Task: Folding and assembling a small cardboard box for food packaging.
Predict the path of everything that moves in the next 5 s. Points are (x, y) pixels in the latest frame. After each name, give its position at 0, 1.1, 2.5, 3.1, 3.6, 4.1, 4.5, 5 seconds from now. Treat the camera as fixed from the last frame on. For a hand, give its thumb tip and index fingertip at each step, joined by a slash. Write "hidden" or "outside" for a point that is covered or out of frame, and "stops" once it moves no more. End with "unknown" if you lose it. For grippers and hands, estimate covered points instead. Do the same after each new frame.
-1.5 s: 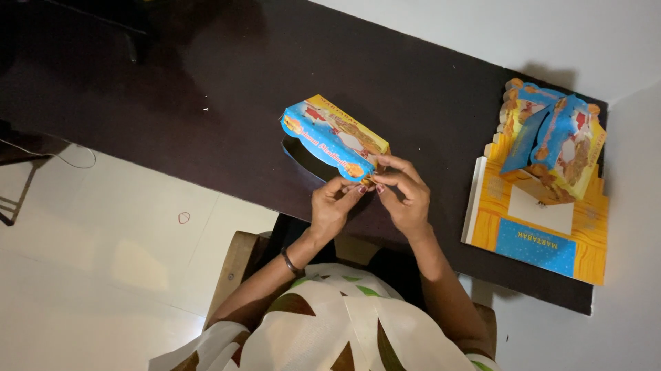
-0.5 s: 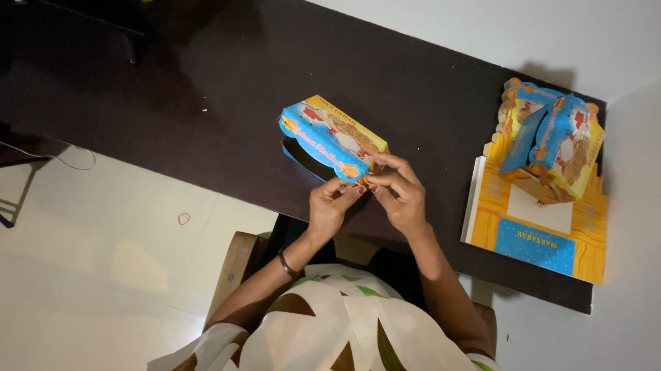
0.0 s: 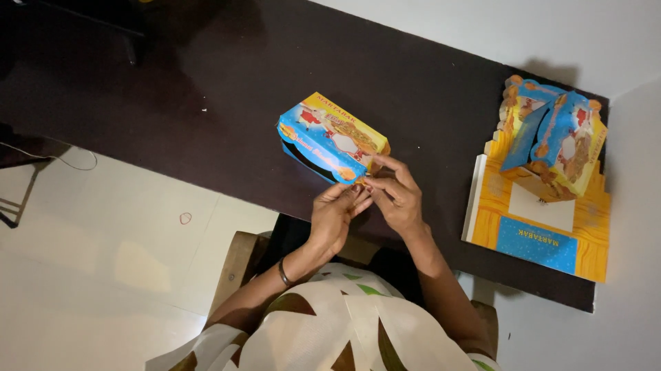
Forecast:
right hand: (369, 186)/(365, 179) (365, 188)/(362, 177) (369, 179)/(370, 169) (376, 172)/(374, 170) stops

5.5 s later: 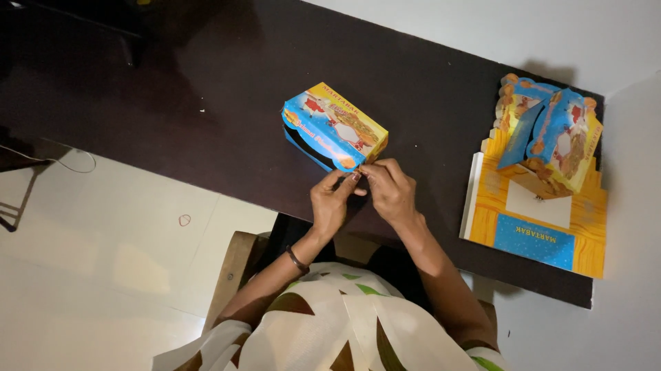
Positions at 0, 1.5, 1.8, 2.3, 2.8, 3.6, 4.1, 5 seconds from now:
left hand: (355, 176)/(356, 166) (354, 178)/(354, 177) (356, 176)/(355, 177) (353, 178)/(351, 177) (359, 181)/(360, 178) (357, 178)/(356, 179) (360, 177)/(357, 180) (361, 177)/(362, 172)
right hand: (371, 169)/(362, 167) (366, 179)/(363, 176) (369, 176)/(363, 174) (370, 174)/(363, 169) (376, 173)/(368, 173) (369, 179)/(368, 181) (370, 178)/(371, 180) (371, 173)/(366, 167)

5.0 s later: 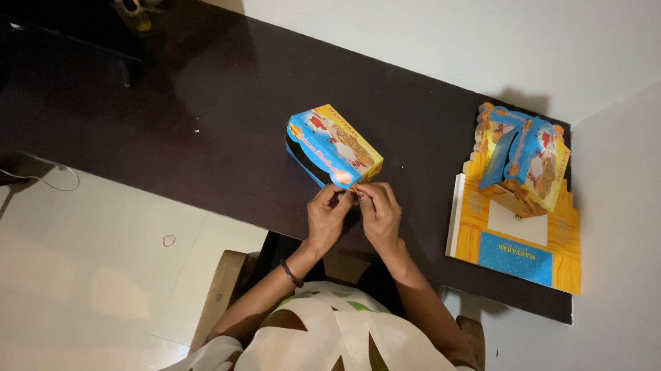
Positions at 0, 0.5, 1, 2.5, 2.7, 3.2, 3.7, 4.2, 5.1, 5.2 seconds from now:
left hand: (351, 194)/(353, 190) (348, 192)/(349, 183) (354, 193)/(355, 189) (347, 193)/(348, 196) (346, 193)/(348, 196) (349, 194)/(350, 196) (353, 194)/(354, 191) (327, 187)/(331, 189) (344, 195)/(345, 202) (337, 193)/(341, 200)
right hand: (361, 191)/(356, 185) (365, 185)/(358, 184) (364, 188)/(357, 187) (363, 191)/(362, 189) (363, 193)/(362, 189) (364, 192)/(364, 189) (367, 193)/(366, 191) (360, 200)/(358, 198) stops

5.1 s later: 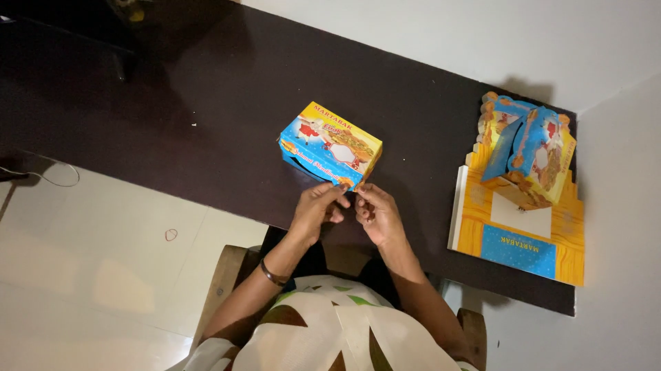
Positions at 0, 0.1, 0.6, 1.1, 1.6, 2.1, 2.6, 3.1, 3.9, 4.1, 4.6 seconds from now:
blue and yellow cardboard food box: (330, 146) (331, 146) (335, 147) (338, 144) (340, 141) (338, 141) (340, 139) (341, 136) (343, 136) (343, 136) (349, 138)
left hand: (344, 188)/(345, 196) (338, 187)/(342, 194) (293, 149)/(291, 128) (294, 147)/(292, 134) (305, 140)/(296, 140) (300, 140)/(293, 142) (300, 133)/(295, 138) (299, 133)/(296, 136) (296, 134)/(289, 129) (291, 112)/(284, 96) (323, 129)/(323, 111)
right hand: (358, 189)/(361, 191) (358, 189)/(362, 192) (359, 190)/(362, 192) (363, 188)/(365, 188) (369, 182)/(369, 183) (369, 171)/(373, 157) (370, 168)/(377, 155) (363, 173)/(371, 154) (374, 174)/(391, 150) (388, 164)/(413, 143) (372, 162)/(387, 143)

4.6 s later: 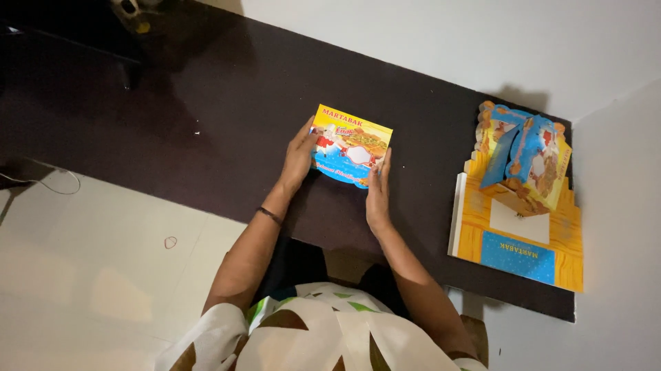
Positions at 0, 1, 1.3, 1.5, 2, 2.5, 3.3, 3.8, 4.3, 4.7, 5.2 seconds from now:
blue and yellow cardboard food box: (350, 145) (348, 143) (347, 138) (344, 126) (345, 121) (341, 122) (308, 115) (307, 112) (305, 114) (302, 112) (300, 112)
left hand: (324, 137)/(324, 120) (330, 167)/(317, 128) (330, 161)/(318, 125) (330, 152)/(312, 120) (284, 175)/(270, 146) (282, 173)/(272, 151) (296, 167)/(296, 156) (312, 158)/(313, 155) (312, 154)/(313, 153) (314, 153)/(316, 148) (321, 148)/(320, 141)
right hand: (372, 168)/(387, 150) (360, 193)/(387, 162) (395, 194)/(420, 169) (403, 199)/(416, 178) (396, 173)/(418, 150) (362, 150)/(367, 119) (341, 162)/(339, 141) (335, 158)/(333, 145) (330, 154)/(330, 142) (331, 148)/(331, 139) (334, 142)/(331, 137)

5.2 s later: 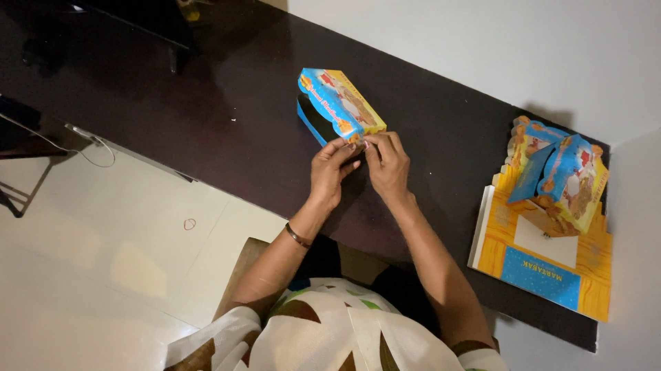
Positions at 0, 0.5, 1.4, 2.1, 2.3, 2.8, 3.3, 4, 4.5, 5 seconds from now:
left hand: (354, 147)/(353, 140) (349, 144)/(350, 141) (350, 151)/(349, 147) (348, 154)/(347, 148) (349, 157)/(347, 151) (357, 147)/(355, 137) (367, 143)/(367, 135) (355, 151)/(354, 142) (352, 154)/(351, 147) (357, 139)/(357, 132)
right hand: (368, 142)/(366, 137) (368, 140)/(368, 138) (356, 149)/(362, 145) (358, 150)/(361, 147) (357, 152)/(362, 149) (366, 142)/(372, 138) (371, 138)/(378, 137) (363, 150)/(366, 146) (360, 150)/(363, 147) (372, 141)/(376, 138)

